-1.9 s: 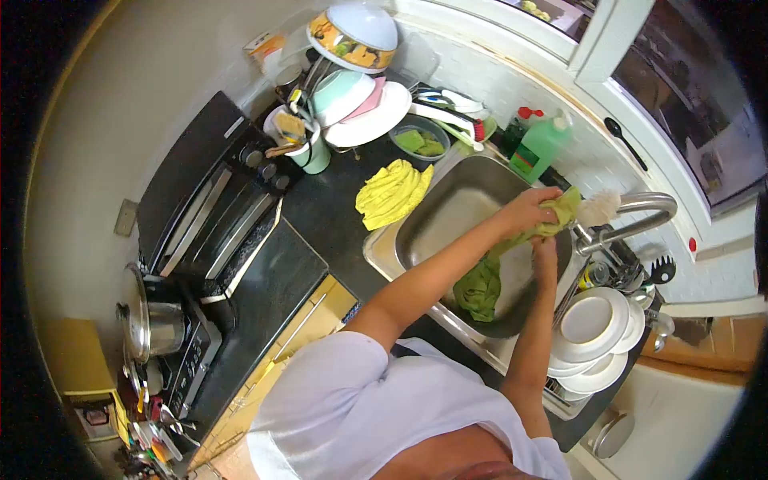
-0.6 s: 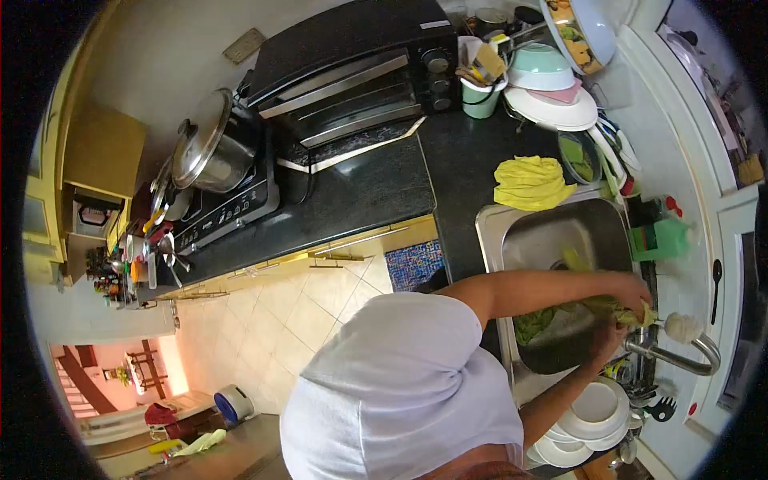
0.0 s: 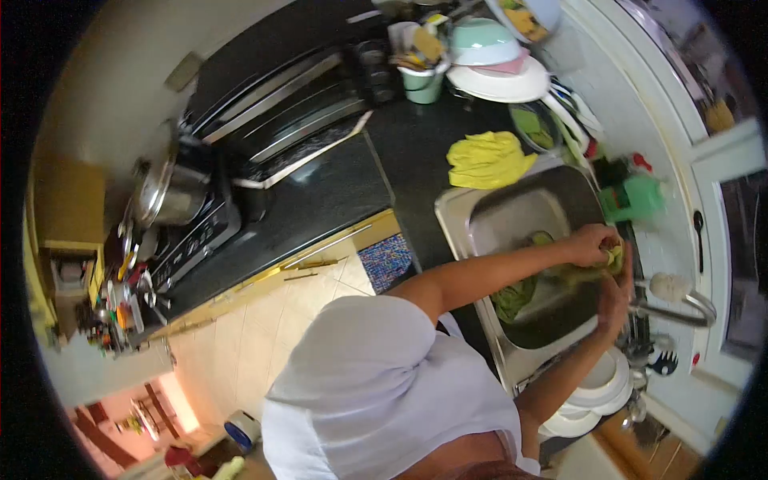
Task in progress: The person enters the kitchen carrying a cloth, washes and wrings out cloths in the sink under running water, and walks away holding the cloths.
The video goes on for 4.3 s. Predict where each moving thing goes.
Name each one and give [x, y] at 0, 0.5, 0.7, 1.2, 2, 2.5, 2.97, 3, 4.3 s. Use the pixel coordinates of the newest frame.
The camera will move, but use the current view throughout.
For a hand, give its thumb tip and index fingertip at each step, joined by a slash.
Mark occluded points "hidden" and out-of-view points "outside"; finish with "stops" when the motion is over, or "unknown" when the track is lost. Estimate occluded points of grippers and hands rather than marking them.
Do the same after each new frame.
light yellow-green cloth: [604, 263] [615, 272] [613, 279] [606, 280] [616, 285] [615, 270] [619, 277] stops
left hand: [607, 256]/[615, 245] [583, 281]/[601, 258] [603, 266]/[613, 253] [621, 255]/[626, 236] [634, 265]/[631, 271] [611, 275]/[618, 256] [628, 240]/[642, 259] [631, 240]/[649, 261] [621, 250]/[625, 242]
right hand: [608, 271]/[627, 243] [637, 280]/[644, 272] [622, 312]/[630, 306] [608, 287]/[600, 272] [609, 289]/[596, 276] [577, 265]/[590, 264] [617, 291]/[616, 266] [616, 291]/[617, 266] [624, 276]/[623, 274]

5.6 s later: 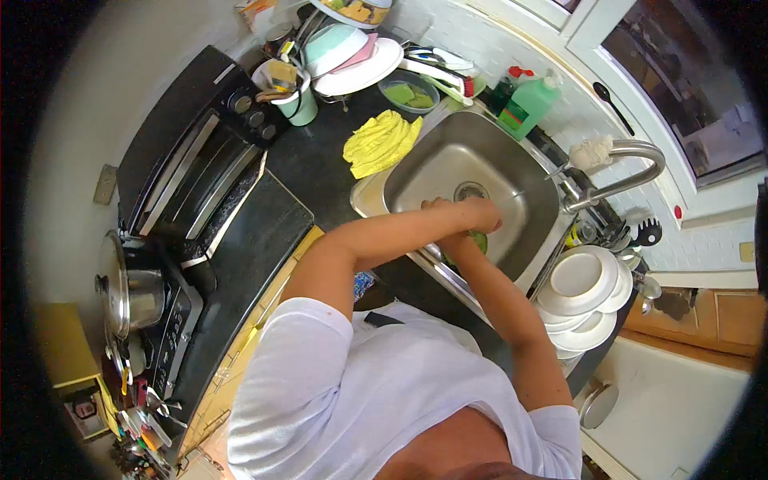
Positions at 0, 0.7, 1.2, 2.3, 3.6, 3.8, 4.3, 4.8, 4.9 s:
light yellow-green cloth: hidden [440, 187] [342, 196] [340, 190] stops
darker green cloth: [475, 244] [475, 244] [460, 245] [550, 191] [533, 184] [543, 178] stops
left hand: [487, 228]/[489, 231] [433, 157]/[435, 154] [351, 156]/[332, 142] [553, 185]/[560, 179] [537, 176]/[540, 171] [525, 165]/[527, 159] [549, 169]/[553, 158] [562, 169]/[568, 169] [559, 163]/[564, 162]
right hand: [423, 228]/[424, 215] [466, 169]/[468, 154] [461, 250]/[463, 240] [563, 192]/[542, 174] [547, 190]/[536, 187] [554, 182]/[544, 176] [564, 186]/[552, 177] [526, 185]/[531, 176] [520, 187]/[525, 180]

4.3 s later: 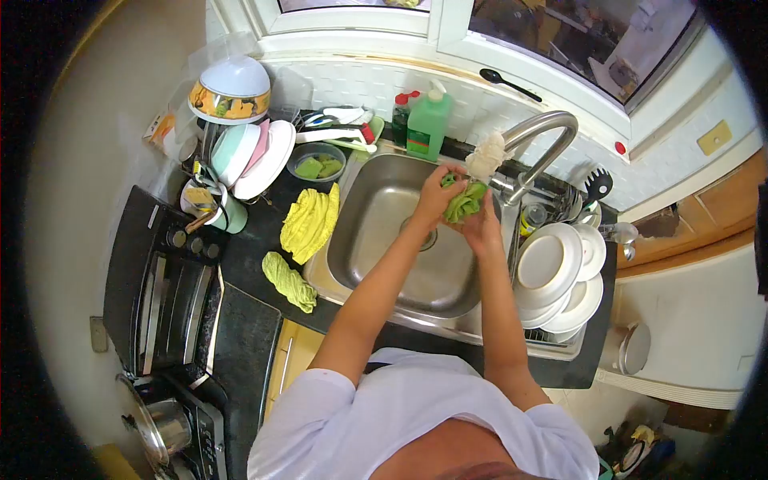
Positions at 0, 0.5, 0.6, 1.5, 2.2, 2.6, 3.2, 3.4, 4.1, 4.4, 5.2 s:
darker green cloth: [463, 199] [462, 201] [462, 201] [460, 208] [452, 211] [448, 217] [444, 200] [451, 201] [451, 204] [461, 220] [455, 217]
left hand: [462, 184]/[464, 170] [474, 178]/[481, 174] [470, 173]/[474, 169] [455, 200]/[459, 191] [444, 189]/[455, 196] [445, 191]/[452, 198] [430, 197]/[434, 186] [440, 197]/[439, 184] [440, 157]/[446, 155] [453, 201]/[463, 208] [461, 215]/[455, 198]
right hand: [483, 193]/[471, 188] [446, 210]/[448, 198] [444, 212]/[447, 203] [472, 219]/[475, 197] [453, 188]/[455, 190] [455, 194]/[457, 197] [473, 193]/[471, 193] [474, 182]/[473, 180] [466, 210]/[464, 204] [460, 193]/[460, 207] [480, 207]/[466, 203]

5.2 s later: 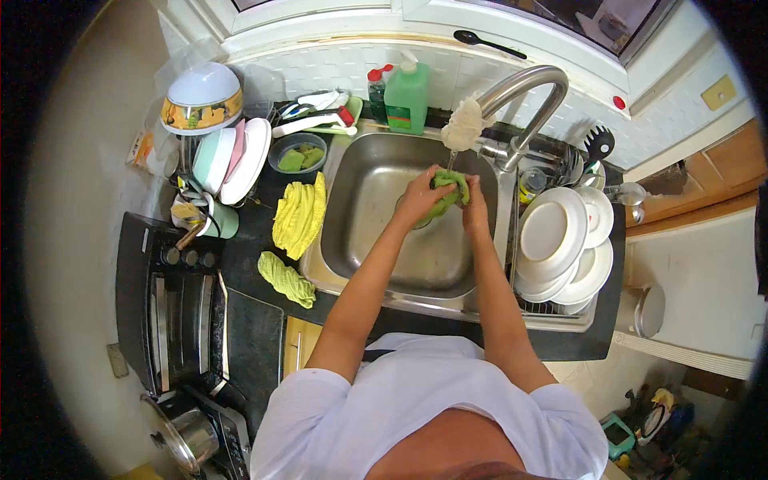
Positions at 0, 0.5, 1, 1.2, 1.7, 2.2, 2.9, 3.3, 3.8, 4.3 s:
darker green cloth: [446, 192] [423, 184] [434, 191] [438, 185] [448, 183] [443, 169] [445, 179] [424, 197] [432, 193] [438, 178]
left hand: [451, 189]/[444, 171] [421, 177]/[429, 175] [417, 174]/[435, 172] [428, 161]/[441, 160] [459, 174]/[462, 162] [439, 148]/[445, 148] [433, 159]/[436, 152] [430, 159]/[440, 172] [432, 171]/[423, 169] [421, 146]/[424, 135]
right hand: [472, 179]/[457, 175] [421, 181]/[429, 180] [438, 172]/[443, 162] [442, 168]/[447, 151] [442, 182]/[435, 171] [425, 199]/[428, 189] [438, 187]/[440, 178] [462, 184]/[456, 178] [461, 170]/[461, 166] [459, 185]/[459, 173]

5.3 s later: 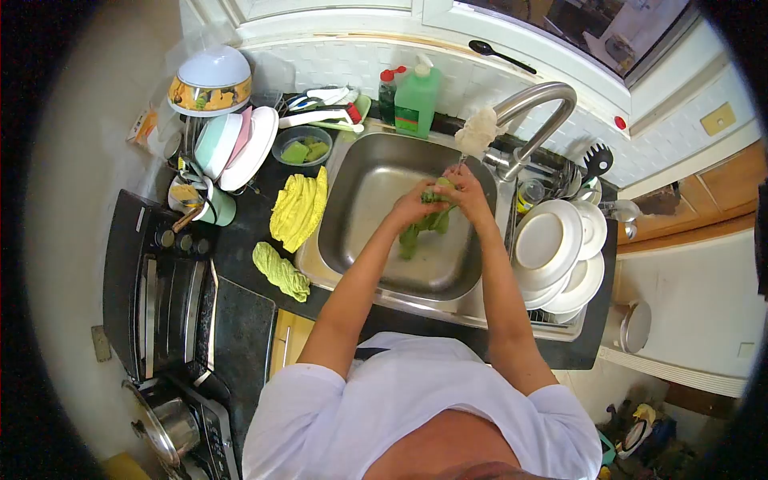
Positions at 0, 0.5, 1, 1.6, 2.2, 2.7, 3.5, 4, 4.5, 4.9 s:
darker green cloth: [427, 216] [436, 191] [424, 192] [447, 180] [449, 189] [448, 168] [453, 190] [434, 197] [441, 199] [432, 211]
left hand: [441, 197]/[439, 188] [424, 166]/[429, 164] [425, 176]/[440, 178] [446, 155]/[447, 158] [468, 173]/[474, 172] [454, 159]/[460, 157] [465, 170]/[462, 163] [445, 177]/[444, 165] [408, 187]/[405, 177] [450, 175]/[452, 164]
right hand: [445, 185]/[444, 178] [454, 175]/[446, 176] [431, 174]/[436, 183] [465, 167]/[474, 155] [437, 195]/[436, 173] [430, 204]/[426, 191] [449, 207]/[468, 178] [469, 167]/[467, 156] [467, 184]/[467, 175] [453, 183]/[454, 172]

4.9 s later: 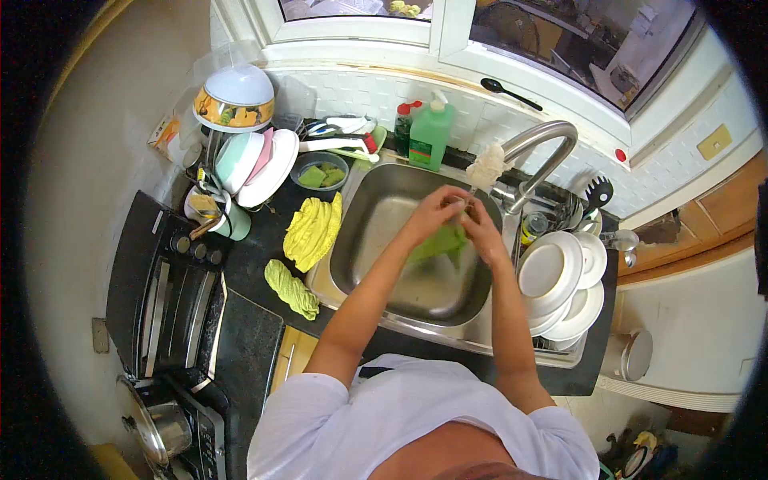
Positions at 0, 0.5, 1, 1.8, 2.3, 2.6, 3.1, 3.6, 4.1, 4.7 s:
darker green cloth: [442, 240] [455, 226] [457, 231] [449, 231] [449, 223] [455, 224] [454, 225] [440, 231] [425, 237] [403, 270]
left hand: [460, 207]/[461, 196] [457, 240]/[460, 203] [464, 214]/[471, 200] [447, 190]/[465, 185] [467, 194]/[467, 191] [469, 192]/[458, 172] [465, 180]/[490, 176] [463, 199]/[474, 189] [409, 197]/[434, 196] [428, 207]/[433, 182]
right hand: [462, 213]/[463, 204] [458, 200]/[458, 192] [484, 216]/[471, 210] [465, 221]/[441, 212] [437, 230]/[443, 221] [446, 221]/[453, 214] [466, 206]/[455, 206] [439, 224]/[438, 227] [419, 244]/[417, 258] [397, 254]/[401, 268]

